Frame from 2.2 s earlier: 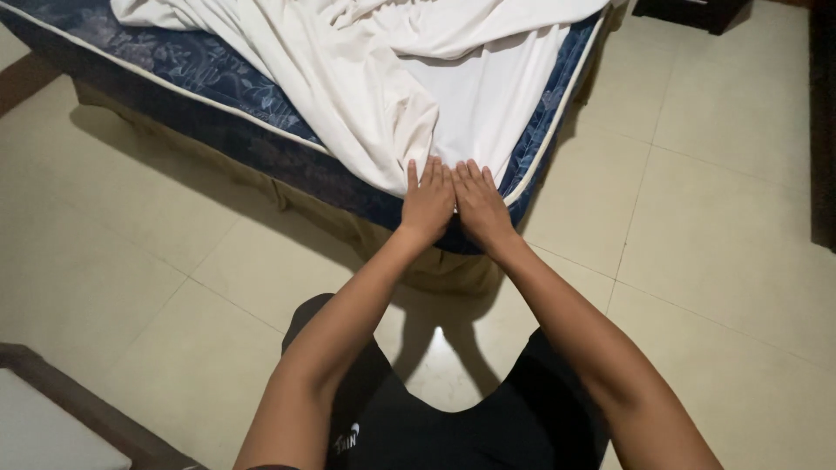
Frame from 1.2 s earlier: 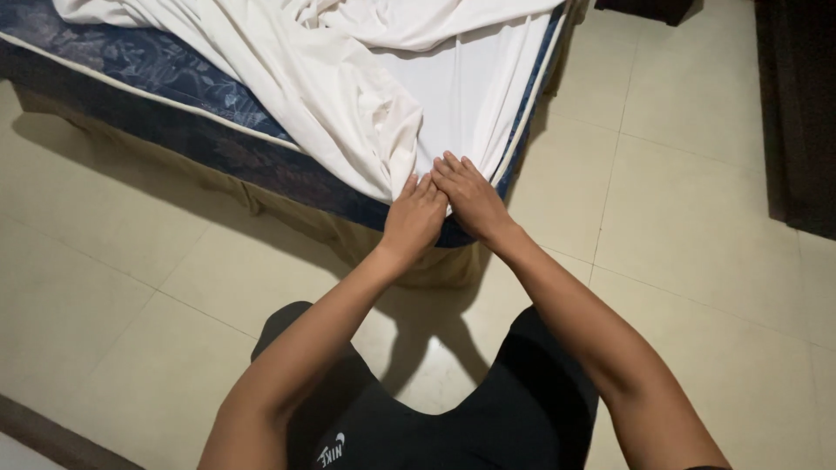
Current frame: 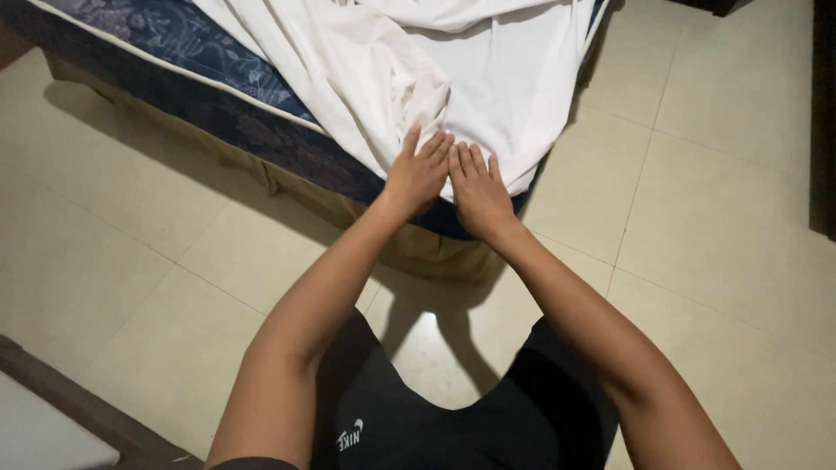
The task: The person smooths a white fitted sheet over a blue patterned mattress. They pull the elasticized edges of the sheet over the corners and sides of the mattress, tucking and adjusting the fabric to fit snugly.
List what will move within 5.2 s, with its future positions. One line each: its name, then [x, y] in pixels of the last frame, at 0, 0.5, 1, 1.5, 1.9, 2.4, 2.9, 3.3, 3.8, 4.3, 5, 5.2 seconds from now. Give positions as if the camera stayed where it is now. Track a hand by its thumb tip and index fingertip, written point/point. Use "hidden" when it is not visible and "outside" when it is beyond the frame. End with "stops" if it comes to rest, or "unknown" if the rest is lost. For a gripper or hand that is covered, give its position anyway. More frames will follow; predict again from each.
white fitted sheet: [431, 68] [445, 92] [440, 84] [428, 81] [441, 81] [436, 84] [440, 84] [425, 64] [410, 62] [406, 68] [356, 34] [386, 29]
left hand: [438, 173]/[451, 143] [467, 191]/[476, 158] [453, 173]/[463, 141] [449, 195]/[461, 165] [416, 173]/[460, 126] [422, 164]/[436, 150] [416, 176]/[443, 128] [404, 188]/[423, 140] [388, 181]/[412, 116] [397, 164]/[421, 127] [366, 174]/[390, 102] [364, 174]/[389, 107]
right hand: [463, 188]/[454, 147] [494, 216]/[481, 166] [470, 197]/[468, 149] [467, 230]/[464, 173] [427, 214]/[454, 145] [450, 209]/[443, 158] [421, 217]/[439, 147] [444, 199]/[426, 152] [432, 207]/[418, 153] [382, 176]/[415, 121] [362, 183]/[388, 118] [372, 175]/[392, 114]

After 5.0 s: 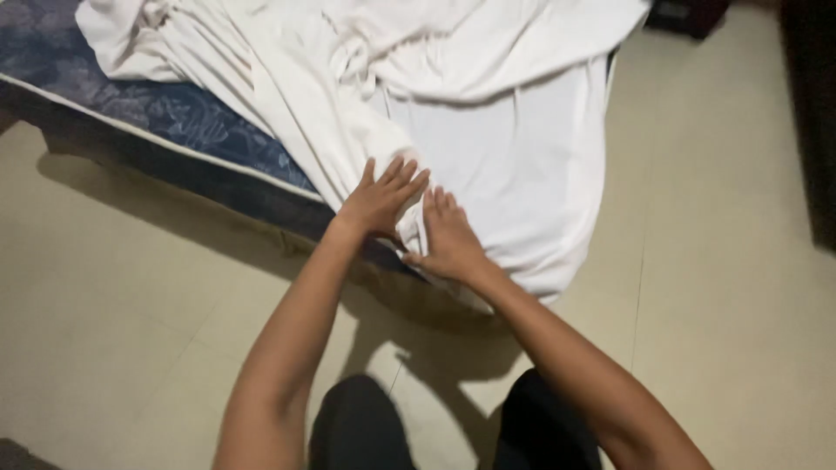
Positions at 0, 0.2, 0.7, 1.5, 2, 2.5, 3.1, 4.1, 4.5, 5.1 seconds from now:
white fitted sheet: [405, 104] [431, 96] [422, 61] [355, 7] [333, 13] [327, 40] [333, 37] [340, 36] [346, 46] [362, 58]
left hand: [415, 241]/[439, 169] [408, 238]/[432, 169] [396, 228]/[421, 170] [399, 211]/[420, 154] [389, 215]/[405, 158] [372, 200]/[391, 144] [358, 199]/[383, 139] [362, 184]/[382, 136] [356, 189]/[376, 151] [357, 195]/[374, 143]
right hand: [413, 253]/[436, 184] [418, 240]/[436, 178] [418, 236]/[425, 182] [404, 210]/[420, 159] [402, 218]/[410, 169] [377, 198]/[393, 158] [357, 198]/[377, 141] [363, 185]/[379, 148] [369, 198]/[374, 162] [359, 189]/[372, 145]

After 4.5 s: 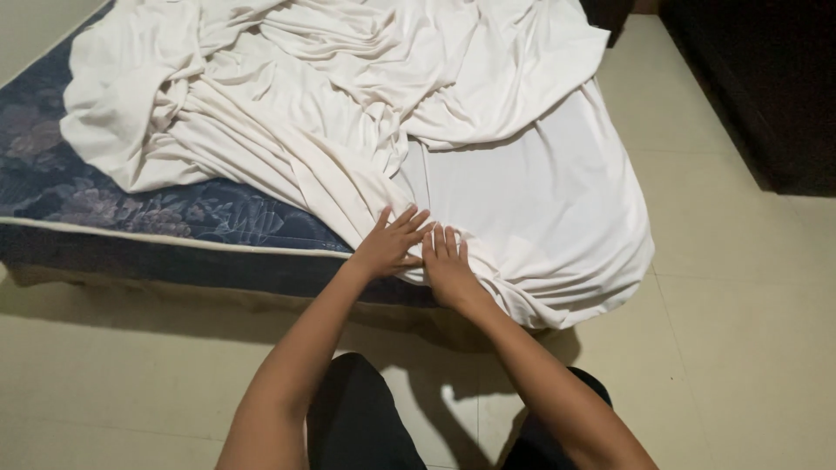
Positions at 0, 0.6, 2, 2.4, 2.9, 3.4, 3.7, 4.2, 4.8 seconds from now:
white fitted sheet: [379, 131] [397, 138] [360, 134] [350, 129] [352, 137] [354, 140] [375, 148] [379, 145] [352, 134]
left hand: [420, 262]/[431, 221] [419, 267]/[425, 213] [385, 274]/[405, 227] [377, 265]/[394, 211] [381, 266]/[391, 213] [370, 254]/[378, 201] [367, 257]/[375, 207] [347, 251]/[366, 200] [348, 244]/[357, 199]
right hand: [433, 267]/[430, 231] [422, 261]/[427, 216] [416, 271]/[410, 228] [385, 260]/[399, 214] [399, 262]/[403, 222] [379, 256]/[386, 203] [381, 252]/[381, 211] [374, 259]/[376, 207] [364, 235]/[369, 200]

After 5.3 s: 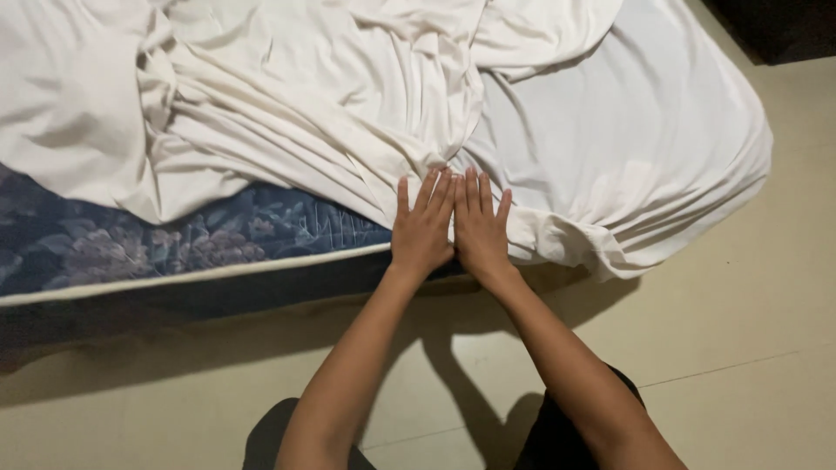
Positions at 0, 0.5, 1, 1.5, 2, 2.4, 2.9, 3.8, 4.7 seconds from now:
white fitted sheet: [405, 104] [431, 120] [421, 122] [406, 117] [409, 109] [402, 110] [412, 114] [413, 121] [415, 127]
left hand: [447, 230]/[454, 178] [458, 237]/[467, 180] [459, 250]/[462, 193] [444, 250]/[456, 188] [432, 247]/[439, 177] [431, 256]/[438, 194] [415, 256]/[420, 186] [399, 252]/[402, 183] [415, 249]/[401, 185]
right hand: [462, 222]/[462, 179] [471, 225]/[472, 182] [474, 242]/[470, 198] [462, 235]/[462, 189] [452, 249]/[449, 184] [454, 243]/[443, 194] [437, 249]/[430, 188] [416, 240]/[413, 190] [423, 241]/[412, 189]

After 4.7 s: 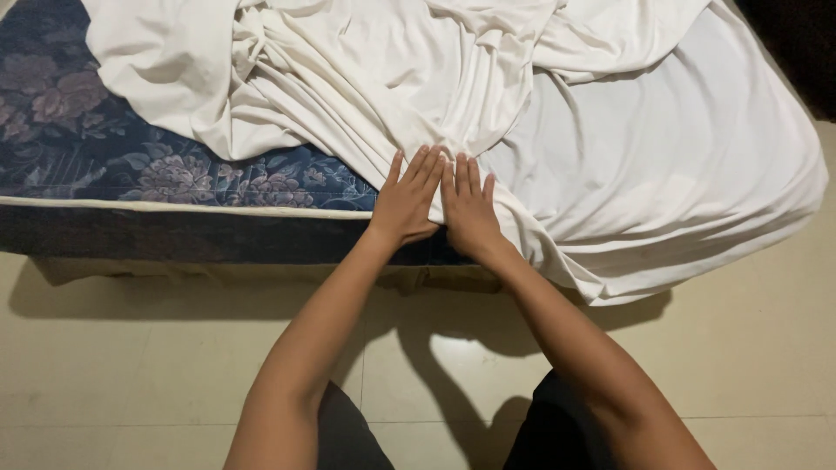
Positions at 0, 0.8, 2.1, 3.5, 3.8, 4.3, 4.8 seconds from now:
white fitted sheet: [464, 102] [465, 106] [387, 29] [400, 33] [397, 56] [405, 62] [391, 68]
left hand: [444, 220]/[441, 155] [407, 219]/[412, 154] [381, 200]/[381, 132] [360, 174]/[380, 134] [362, 186]/[383, 147] [350, 169]/[371, 127] [352, 185]/[368, 151]
right hand: [453, 215]/[451, 162] [420, 216]/[420, 159] [395, 185]/[394, 144] [388, 176]/[391, 138] [400, 188]/[395, 151] [390, 182]/[388, 136] [402, 206]/[387, 161]

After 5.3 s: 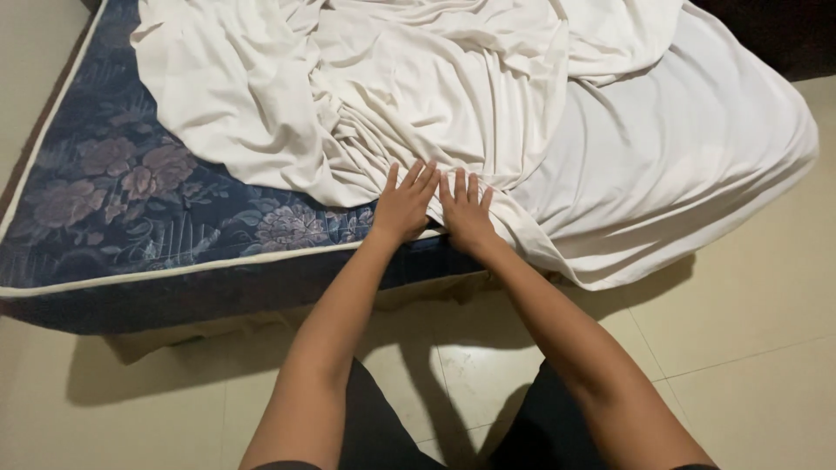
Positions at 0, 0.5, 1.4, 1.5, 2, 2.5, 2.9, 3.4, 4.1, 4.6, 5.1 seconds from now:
white fitted sheet: [464, 104] [465, 113] [460, 118] [458, 113] [442, 113] [425, 105] [416, 98] [433, 76] [460, 69] [458, 66] [439, 71]
left hand: [424, 213]/[438, 172] [416, 247]/[432, 194] [388, 236]/[402, 183] [388, 220]/[398, 171] [372, 217]/[389, 185] [373, 222]/[382, 175] [375, 222]/[384, 175] [387, 211]/[392, 172] [402, 221]/[401, 179] [401, 218]/[401, 176] [386, 229]/[395, 189]
right hand: [453, 219]/[446, 175] [458, 243]/[441, 198] [414, 242]/[406, 186] [413, 233]/[406, 176] [419, 233]/[402, 188] [382, 231]/[395, 172] [384, 238]/[401, 176] [388, 219]/[404, 173] [410, 209]/[412, 179] [408, 207]/[411, 177] [409, 227]/[408, 192]

